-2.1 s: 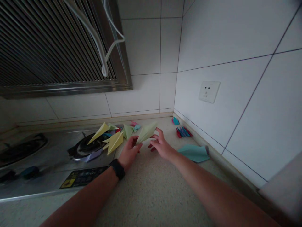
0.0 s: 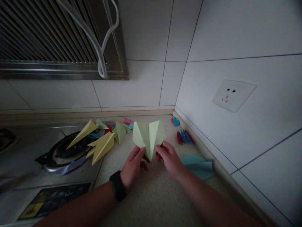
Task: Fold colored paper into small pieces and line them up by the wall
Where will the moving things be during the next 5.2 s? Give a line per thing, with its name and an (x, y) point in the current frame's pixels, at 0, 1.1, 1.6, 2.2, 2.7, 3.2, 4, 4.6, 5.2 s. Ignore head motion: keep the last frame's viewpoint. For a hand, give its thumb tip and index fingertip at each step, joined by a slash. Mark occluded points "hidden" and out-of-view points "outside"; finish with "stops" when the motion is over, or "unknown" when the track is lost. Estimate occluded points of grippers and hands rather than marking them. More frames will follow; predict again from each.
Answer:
light green paper airplane: (149, 137) (150, 137) (149, 136) (149, 136) (146, 134) (153, 133) (160, 137) (162, 144) (158, 145)
left hand: (145, 148)/(149, 150) (152, 155)/(152, 152) (151, 154)/(152, 150) (151, 153)/(151, 152) (152, 154)/(153, 152) (149, 151)/(150, 148) (146, 149)/(147, 148) (144, 148)/(148, 149) (141, 146)/(142, 151)
right hand: (155, 147)/(155, 151) (155, 146)/(155, 152) (157, 145)/(156, 151) (154, 148)/(153, 152) (156, 146)/(157, 151) (161, 147)/(157, 147) (170, 139)/(171, 129) (169, 140)/(170, 144) (169, 140)/(170, 146)

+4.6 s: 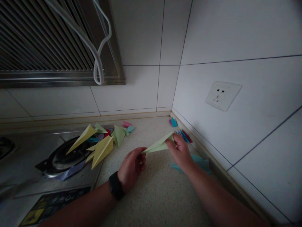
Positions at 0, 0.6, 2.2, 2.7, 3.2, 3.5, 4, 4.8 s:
light green paper airplane: (159, 144) (155, 146) (175, 141) (175, 141) (176, 156) (194, 164) (188, 174) (175, 169)
left hand: (142, 149)/(146, 150) (140, 146)/(140, 152) (148, 159)/(152, 169) (150, 160)/(153, 171) (151, 162)/(154, 173) (154, 165)/(156, 177) (156, 169)/(159, 181) (158, 171)/(160, 183)
right hand: (167, 140)/(168, 143) (166, 140)/(168, 145) (187, 136)/(183, 135) (179, 139)/(179, 142) (197, 141)/(192, 141) (211, 151)/(206, 150) (209, 157)/(200, 152) (187, 165)/(185, 166)

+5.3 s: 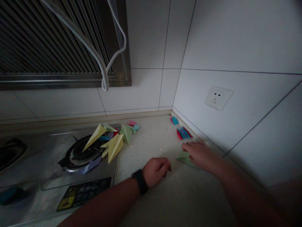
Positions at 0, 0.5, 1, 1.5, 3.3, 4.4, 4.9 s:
small light blue folded paper piece: (136, 127) (136, 127) (136, 127) (136, 127) (147, 126) (142, 141) (146, 136)
left hand: (170, 162)/(172, 171) (161, 161)/(162, 176) (170, 171)/(161, 179) (177, 187)/(169, 186) (144, 126)/(144, 126) (141, 139)/(140, 139) (145, 138)/(146, 142)
right hand: (192, 153)/(185, 152) (147, 144)/(145, 144) (146, 150)/(144, 153) (146, 150)/(144, 152) (152, 135)/(151, 134) (146, 137)/(146, 141) (151, 132)/(150, 137)

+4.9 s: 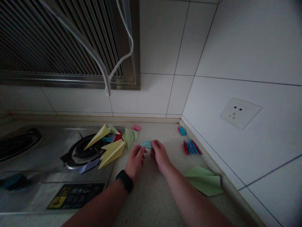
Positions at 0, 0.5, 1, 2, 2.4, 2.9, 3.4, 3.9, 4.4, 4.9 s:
small light blue folded paper piece: (147, 145) (146, 147) (147, 149) (150, 151) (148, 150) (145, 147) (143, 146) stops
left hand: (145, 147)/(146, 151) (146, 149)/(146, 148) (146, 148)/(148, 152) (149, 150)/(148, 159) (148, 149)/(149, 156) (143, 145)/(144, 148) stops
right hand: (152, 141)/(152, 146) (150, 143)/(150, 147) (150, 144)/(149, 152) (153, 142)/(154, 153) (152, 143)/(152, 153) (151, 144)/(152, 149) (149, 145)/(150, 148) (148, 145)/(148, 147) (149, 145)/(148, 150) (149, 145)/(149, 150)

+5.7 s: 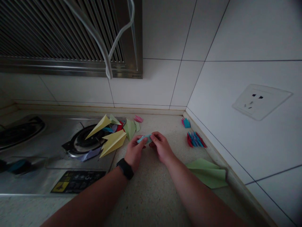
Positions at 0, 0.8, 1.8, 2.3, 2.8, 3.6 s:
small light blue folded paper piece: (145, 139) (149, 137) (146, 135) (146, 137) (149, 138) (163, 138)
left hand: (147, 138)/(146, 138) (146, 138)/(147, 137) (147, 138)/(146, 138) (146, 138)/(145, 135) (146, 137)/(148, 140) (145, 138)/(150, 144)
right hand: (152, 136)/(152, 136) (155, 134)/(155, 136) (153, 135)/(153, 134) (153, 138)/(153, 136) (155, 139)/(154, 140) (160, 140)/(161, 141)

